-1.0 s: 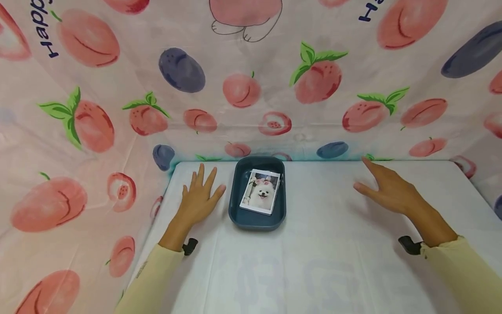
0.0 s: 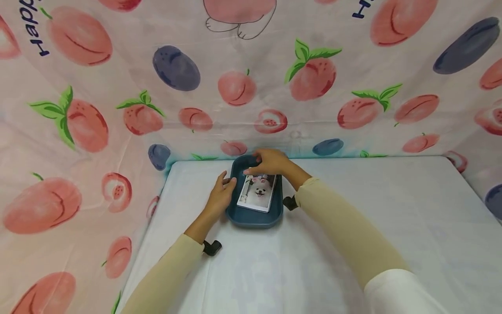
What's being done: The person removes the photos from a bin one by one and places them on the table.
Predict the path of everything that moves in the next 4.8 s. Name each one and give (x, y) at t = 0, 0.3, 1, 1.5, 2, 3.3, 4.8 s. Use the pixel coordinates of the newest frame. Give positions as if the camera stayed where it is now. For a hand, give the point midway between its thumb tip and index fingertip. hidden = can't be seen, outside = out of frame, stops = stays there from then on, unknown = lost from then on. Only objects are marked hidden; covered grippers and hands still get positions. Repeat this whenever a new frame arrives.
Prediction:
white puppy photo: (256, 191) (256, 191) (254, 200) (255, 202) (256, 203) (277, 181) (301, 185)
right hand: (250, 164) (247, 168) (246, 178) (250, 183) (251, 183) (286, 160) (303, 166)

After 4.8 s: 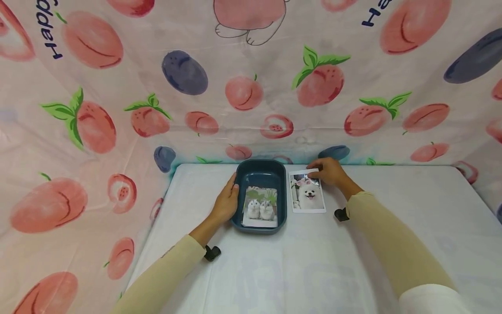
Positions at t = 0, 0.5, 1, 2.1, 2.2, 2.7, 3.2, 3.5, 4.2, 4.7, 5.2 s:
two hamsters photo: (260, 208) (260, 208) (260, 208) (260, 208) (260, 208) (260, 208) (260, 208) (260, 208) (260, 210) (259, 209) (269, 196)
right hand: (308, 172) (310, 172) (311, 173) (284, 161) (278, 162) (254, 174) (251, 188) (252, 190) (254, 194) (254, 192) (265, 177)

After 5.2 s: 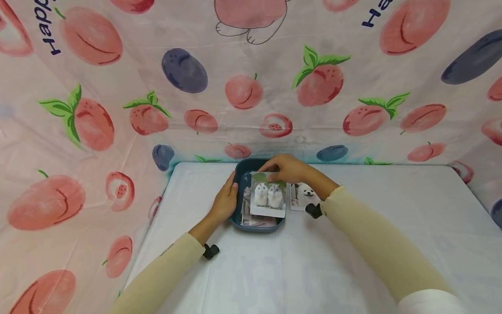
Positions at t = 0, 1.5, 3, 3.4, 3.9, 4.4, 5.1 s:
two hamsters photo: (268, 194) (345, 195) (339, 190) stops
right hand: (264, 176) (337, 177) (329, 177) (329, 171) (301, 161) (259, 168) (248, 189)

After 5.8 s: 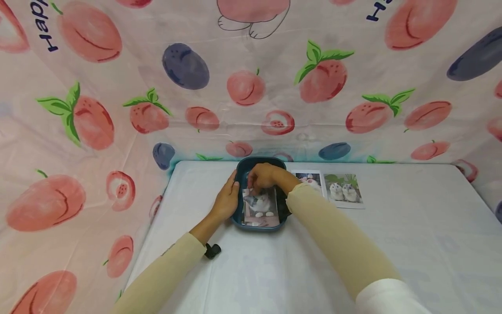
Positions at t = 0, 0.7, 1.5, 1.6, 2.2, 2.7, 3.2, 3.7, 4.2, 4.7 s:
gray and white cat photo: (260, 207) (261, 206) (264, 197) (268, 194) (312, 216) (314, 229) (313, 233) stops
right hand: (254, 190) (258, 193) (264, 179) (269, 176) (315, 196) (315, 210) (314, 215) (313, 216) (314, 214) (282, 183)

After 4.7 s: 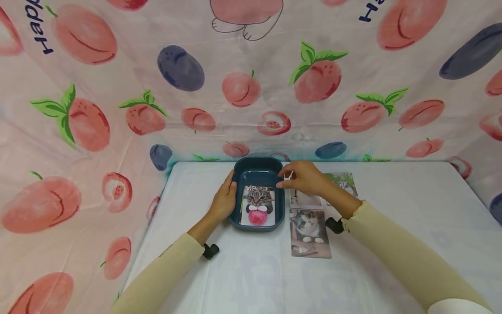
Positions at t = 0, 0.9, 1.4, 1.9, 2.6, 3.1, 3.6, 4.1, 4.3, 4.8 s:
tabby cat with pink ball photo: (258, 206) (258, 206) (257, 207) (257, 207) (290, 192) (342, 223) (352, 234) (350, 234) stops
right hand: (279, 183) (252, 190) (251, 193) (254, 190) (292, 174) (345, 203) (352, 213) (353, 211) (355, 207) (328, 192)

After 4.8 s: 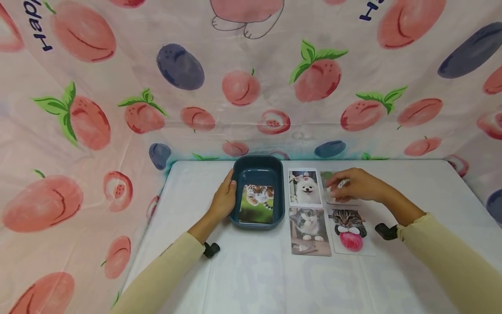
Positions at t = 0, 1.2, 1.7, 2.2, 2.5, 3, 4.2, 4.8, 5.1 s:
tiger cub photo: (257, 204) (256, 205) (255, 206) (257, 205) (264, 192) (324, 185) (389, 231) stops
right hand: (328, 191) (248, 187) (244, 191) (250, 188) (258, 174) (319, 167) (377, 210) (375, 209) (371, 201)

